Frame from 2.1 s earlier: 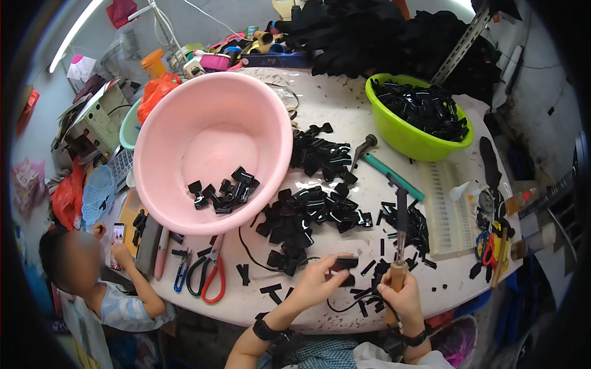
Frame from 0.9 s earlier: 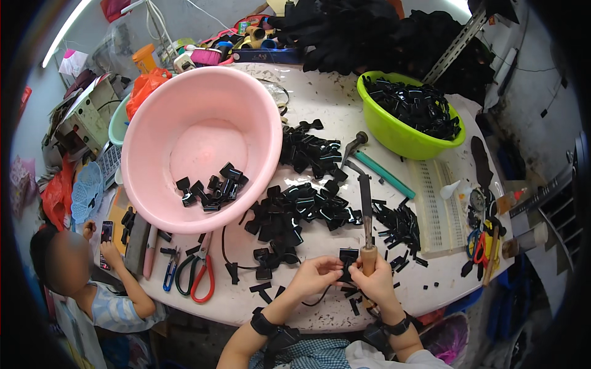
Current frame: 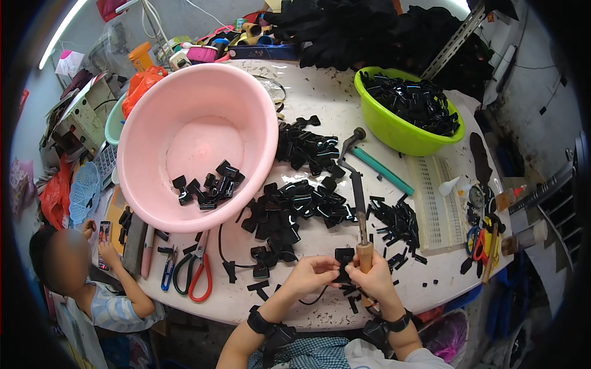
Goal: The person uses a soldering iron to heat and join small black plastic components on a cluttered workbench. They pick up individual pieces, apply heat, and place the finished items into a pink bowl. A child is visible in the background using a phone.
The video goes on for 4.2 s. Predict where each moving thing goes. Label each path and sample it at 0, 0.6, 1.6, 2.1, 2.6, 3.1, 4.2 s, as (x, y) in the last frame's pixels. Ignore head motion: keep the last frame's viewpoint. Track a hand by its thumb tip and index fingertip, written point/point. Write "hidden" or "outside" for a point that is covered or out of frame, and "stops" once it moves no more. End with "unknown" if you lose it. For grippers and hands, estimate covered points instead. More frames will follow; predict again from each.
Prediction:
soldering iron with wooden handle: (362, 225) (361, 224) (376, 283) (375, 283) (372, 285) (375, 281) (367, 254)
black plastic bow: (344, 265) (342, 265) (317, 248) (317, 249) (317, 250) (303, 243) (312, 283)
left hand: (337, 272)/(340, 267) (336, 274)/(338, 268) (316, 251)/(316, 251) (315, 252)/(316, 250) (316, 252)/(316, 251) (302, 246)/(300, 248) (313, 293)/(307, 283)
right hand: (349, 268)/(354, 261) (346, 267)/(352, 260) (378, 308)/(386, 298) (377, 307)/(385, 297) (374, 308)/(384, 298) (377, 305)/(383, 295) (355, 292)/(357, 278)

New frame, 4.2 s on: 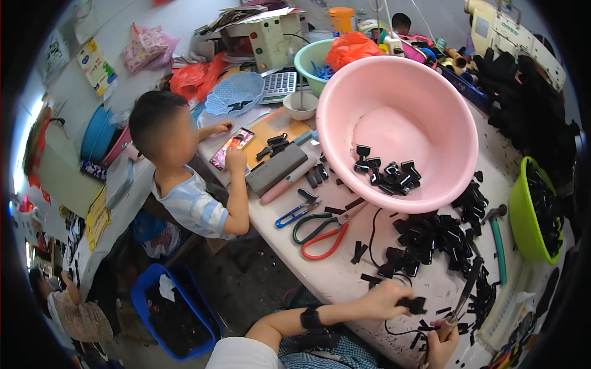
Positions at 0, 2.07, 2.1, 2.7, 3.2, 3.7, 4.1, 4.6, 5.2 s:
soldering iron with wooden handle: (460, 306) (458, 284) (458, 284) (455, 284) (457, 284) (454, 289) (458, 290) (462, 291) (435, 321)
black plastic bow: (412, 304) (415, 304) (415, 304) (413, 307) (414, 313) (409, 314) (406, 317) (412, 317) (395, 276)
left hand: (406, 312)/(408, 300) (411, 315)/(416, 300) (411, 315)/(416, 300) (413, 304)/(415, 303) (414, 309)/(416, 307) (411, 314)/(412, 310) (410, 318)/(415, 313) (412, 318)/(415, 312) (399, 277)/(404, 271)
right hand: (429, 330)/(438, 321) (426, 306)/(430, 305) (426, 306)/(431, 305) (422, 308)/(428, 307) (421, 314)/(430, 310) (419, 316)/(428, 312) (419, 319)/(429, 314) (420, 320)/(431, 315) (415, 338)/(425, 335)

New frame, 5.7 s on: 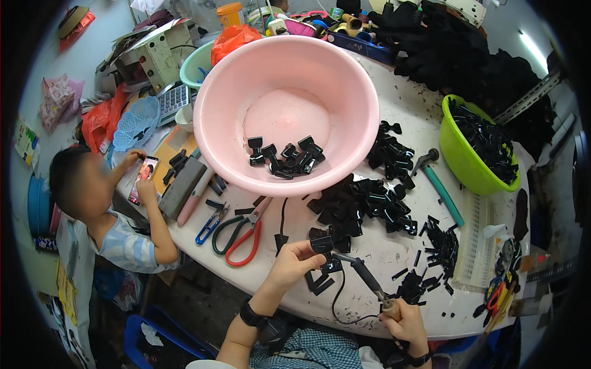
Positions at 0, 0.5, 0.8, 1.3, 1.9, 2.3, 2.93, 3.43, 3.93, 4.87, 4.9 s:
soldering iron with wooden handle: (379, 292) (378, 294) (381, 294) (421, 266) (421, 262) (419, 261) (429, 266) (422, 264) (420, 253) (470, 241) (470, 241)
black plastic bow: (326, 254) (330, 256) (336, 255) (299, 213) (254, 158) (254, 158) (254, 158) (254, 158) (254, 158) hidden hidden
black plastic bow: (315, 245) (315, 245) (315, 245) (315, 245) (315, 245) (315, 245) (315, 245) (331, 244) (349, 243) (389, 256) (389, 256)
left hand: (324, 258)/(328, 250) (328, 261)/(331, 254) (333, 261)/(330, 257) (316, 190)/(277, 156) outside outside outside/(413, 368) (329, 249)/(313, 235) (348, 249)/(352, 236) (377, 329)/(400, 326) (378, 329)/(400, 326)
right hand: (381, 318)/(389, 311) (381, 316)/(389, 311) (384, 316)/(393, 311) (405, 292)/(409, 295) (406, 291)/(410, 293) (404, 291)/(407, 294) (413, 292)/(414, 295) (408, 291)/(409, 294) (406, 281)/(405, 281) (452, 269)/(448, 271) (452, 269)/(448, 271)

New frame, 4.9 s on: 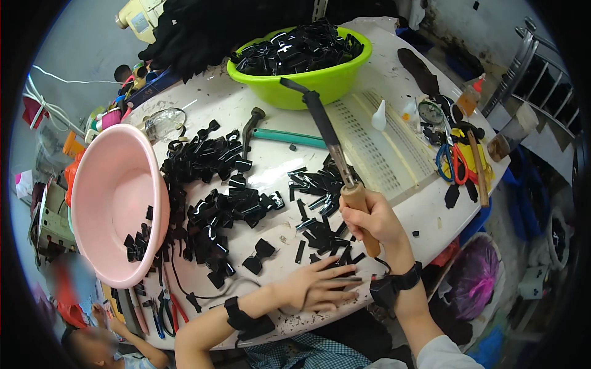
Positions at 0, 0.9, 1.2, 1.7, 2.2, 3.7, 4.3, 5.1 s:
soldering iron with wooden handle: (340, 161) (336, 165) (367, 154) (373, 149) (381, 146) (399, 143) (397, 143) (423, 144)
bunch of small black plastic strips: (329, 245) (318, 229) (323, 209) (333, 198) (320, 209) (308, 208) stops
left hand: (335, 312)/(358, 293) (322, 259)/(331, 254) (334, 238)/(340, 229) (350, 226)/(353, 193) (347, 180)/(339, 163) (367, 217)/(359, 203) (364, 213)/(361, 205) (340, 239)/(341, 234)
right hand: (342, 210)/(344, 213) (339, 216)/(343, 215) (360, 205)/(362, 207) (368, 196)/(367, 199) (373, 192)/(372, 194) (387, 185)/(384, 188) (386, 185)/(383, 188) (403, 186)/(400, 189)

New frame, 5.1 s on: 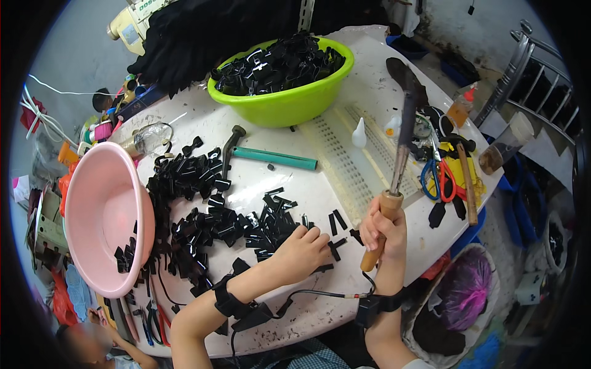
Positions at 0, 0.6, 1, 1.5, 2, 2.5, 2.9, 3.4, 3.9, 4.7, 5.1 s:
soldering iron with wooden handle: (400, 167) (413, 168) (412, 168) (408, 165) (413, 166) (411, 164) (412, 166) (406, 166) (409, 165) (395, 169) (275, 196)
bunch of small black plastic strips: (280, 231) (276, 222) (276, 222) (276, 222) (276, 222) (276, 222) (276, 222) (276, 222) (276, 222) (251, 244) (180, 262)
left hand: (316, 259)/(318, 254) (341, 207)/(345, 203) (344, 212)/(346, 209) (341, 209)/(346, 201) (323, 240)/(323, 231) (333, 249)/(328, 242) (351, 245)/(353, 237) (329, 251)/(329, 244) (358, 247)/(358, 237) (278, 278)/(272, 274) (241, 278)/(238, 276)
right hand: (376, 212)/(374, 214) (389, 211)/(385, 212) (390, 212)/(385, 212) (388, 209)/(383, 209) (393, 207)/(389, 209) (392, 208)/(387, 208) (392, 209)/(386, 210) (387, 207)/(383, 207) (392, 206)/(385, 204) (378, 217)/(376, 213) (277, 250)/(285, 247)

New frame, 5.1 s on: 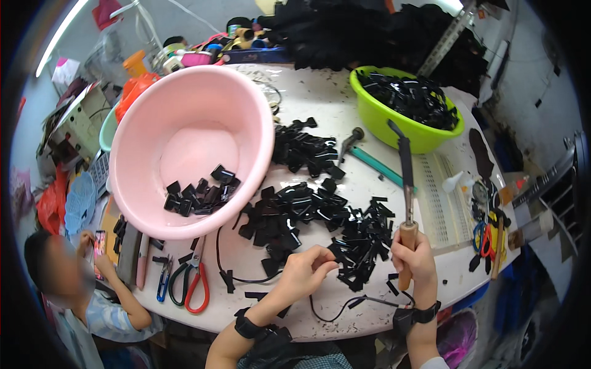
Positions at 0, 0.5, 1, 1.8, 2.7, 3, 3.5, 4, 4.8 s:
soldering iron with wooden handle: (408, 203) (349, 208) (380, 187) (363, 202) (348, 208) (351, 207) (336, 219) (329, 216) (331, 216)
black plastic bow: hidden hidden hidden (304, 233) (328, 264) (325, 256) stops
left hand: (333, 264)/(330, 261) (330, 261)/(323, 258) (289, 203)/(307, 187) (299, 232)/(308, 230) (326, 265)/(333, 259) (320, 264)/(329, 252) (320, 267)/(325, 258) stops
right hand: (392, 246)/(396, 246) (334, 253)/(338, 251) (364, 228)/(366, 229) (352, 250)/(353, 244) (340, 252)/(343, 244) (340, 253)/(345, 247) (335, 261)/(337, 254) stops

